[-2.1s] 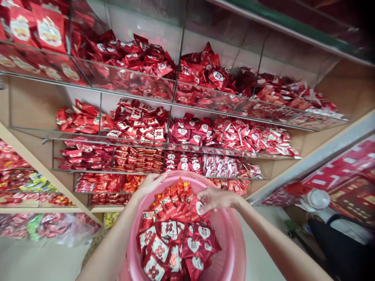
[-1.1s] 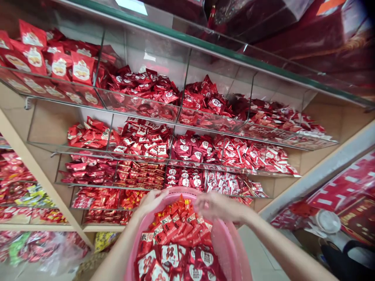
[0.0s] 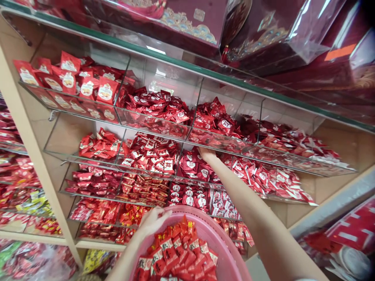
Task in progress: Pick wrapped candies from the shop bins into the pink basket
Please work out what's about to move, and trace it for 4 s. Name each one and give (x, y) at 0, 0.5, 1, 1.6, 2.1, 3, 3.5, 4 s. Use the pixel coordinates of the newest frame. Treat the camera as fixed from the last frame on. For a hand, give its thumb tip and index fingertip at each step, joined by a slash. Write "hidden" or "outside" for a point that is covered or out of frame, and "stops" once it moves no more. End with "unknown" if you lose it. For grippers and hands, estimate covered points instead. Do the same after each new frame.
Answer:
pink plastic basket: (185, 267) (184, 274) (185, 277) (185, 276) outside outside outside outside
dark red candy with white heart label: hidden hidden (212, 163) (211, 168) (197, 186) (172, 218) (171, 227) (171, 226)
left hand: (172, 210)/(166, 221) (171, 209)/(167, 219) (171, 209)/(167, 219) (171, 208)/(168, 220) (169, 209)/(169, 219) (169, 211)/(168, 218) (170, 219)/(169, 222) (169, 218)/(168, 221)
right hand: (199, 145)/(195, 141) (207, 148)/(204, 148) (210, 172)/(204, 167) (210, 177)/(204, 172) unknown

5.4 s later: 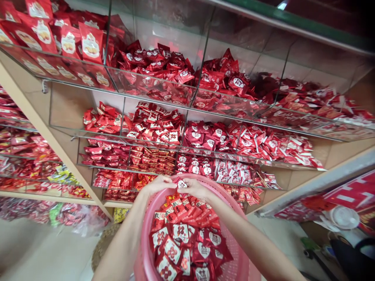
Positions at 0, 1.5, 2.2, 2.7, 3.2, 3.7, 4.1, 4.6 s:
pink plastic basket: (191, 238) (191, 235) (191, 223) (190, 224) (189, 232) (190, 233) stops
dark red candy with white heart label: (182, 185) (212, 234) hidden hidden hidden hidden hidden hidden
dark red candy with white heart label: hidden hidden (228, 136) (221, 153) (173, 193) (177, 189) stops
right hand: (178, 191)/(177, 187) (216, 240)/(215, 234) (233, 139)/(228, 140) (231, 153)/(225, 151) (179, 188)/(173, 188) (174, 190)/(176, 192) (175, 197)/(178, 197) (178, 191)/(180, 192)

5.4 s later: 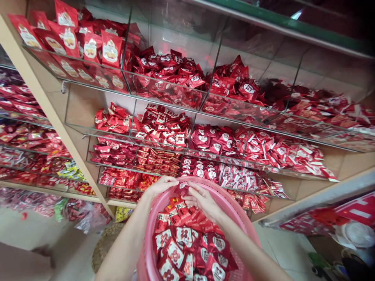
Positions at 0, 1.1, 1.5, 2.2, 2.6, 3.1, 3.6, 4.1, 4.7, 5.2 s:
pink plastic basket: (195, 239) (194, 239) (193, 239) (195, 242) (196, 241) (194, 235) (195, 232) (196, 231) (194, 232) (193, 236)
dark red candy with white heart label: (183, 187) (181, 195) (180, 194) (193, 192) (232, 242) hidden hidden hidden hidden hidden
dark red candy with white heart label: hidden hidden hidden hidden hidden hidden (218, 146) (228, 144) (228, 147) (186, 186)
left hand: (180, 183)/(180, 186) (180, 186)/(180, 188) (179, 186)/(178, 187) (181, 178)/(180, 185) (181, 177)/(181, 185) (180, 176)/(180, 185) (180, 176)/(180, 185) (180, 176)/(179, 185) (180, 177)/(180, 185) (180, 180)/(180, 186)
right hand: (189, 190)/(187, 184) (180, 193)/(182, 195) (185, 190)/(187, 197) (199, 189)/(200, 193) (226, 235)/(227, 235) (207, 224)/(205, 220) (219, 144)/(225, 149) (235, 140)/(236, 147) (240, 143)/(239, 149) (195, 182)/(195, 189)

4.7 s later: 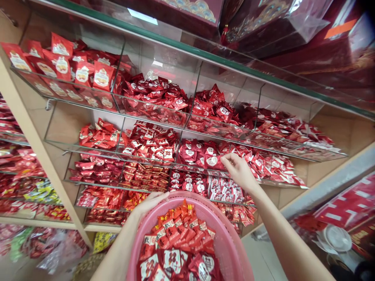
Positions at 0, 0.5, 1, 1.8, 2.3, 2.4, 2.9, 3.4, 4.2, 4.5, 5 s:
pink plastic basket: (183, 254) (182, 260) (182, 263) (182, 263) (183, 264) (183, 264) (183, 265) (183, 262) (182, 262) (183, 263) (183, 265)
dark red candy with white heart label: (212, 162) (175, 202) (174, 205) (175, 205) (173, 206) (173, 206) (175, 202) (176, 201) (172, 204) stops
left hand: (168, 194)/(169, 202) (168, 196)/(169, 203) (169, 202)/(169, 204) stops
right hand: (222, 158)/(222, 163) (183, 198)/(183, 205) (181, 201)/(183, 207) (182, 203)/(183, 208) (181, 204)/(182, 209) (181, 204)/(182, 210) (180, 205)/(178, 208) (181, 204)/(179, 208) (178, 208)/(176, 211) (177, 208)/(175, 211) (178, 206)/(175, 208)

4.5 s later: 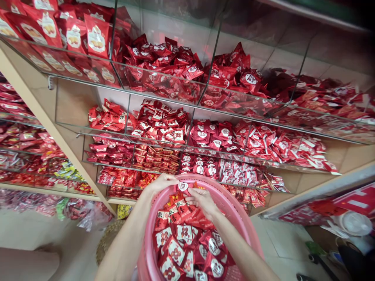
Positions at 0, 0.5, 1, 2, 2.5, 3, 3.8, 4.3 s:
dark red candy with white heart label: (183, 187) (183, 188) (183, 188) (231, 228) (227, 238) hidden hidden hidden
right hand: (188, 189)/(186, 192) (189, 188)/(186, 189) (189, 188)/(186, 191) (233, 226)/(230, 225) (235, 234)/(229, 235) unknown

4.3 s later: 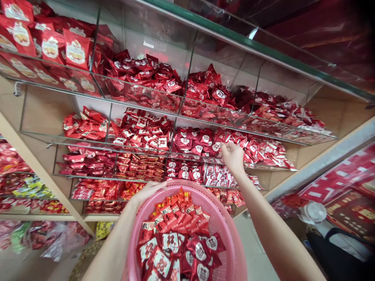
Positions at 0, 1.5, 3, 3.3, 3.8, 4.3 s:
dark red candy with white heart label: (216, 147) (171, 191) (172, 191) (169, 195) stops
left hand: (166, 183)/(168, 191) (167, 187)/(160, 193) (165, 191)/(164, 194) stops
right hand: (221, 143)/(219, 151) (169, 201)/(173, 207) (172, 201)/(175, 208) (170, 205)/(174, 211) (173, 196)/(176, 202) (174, 197)/(176, 204)

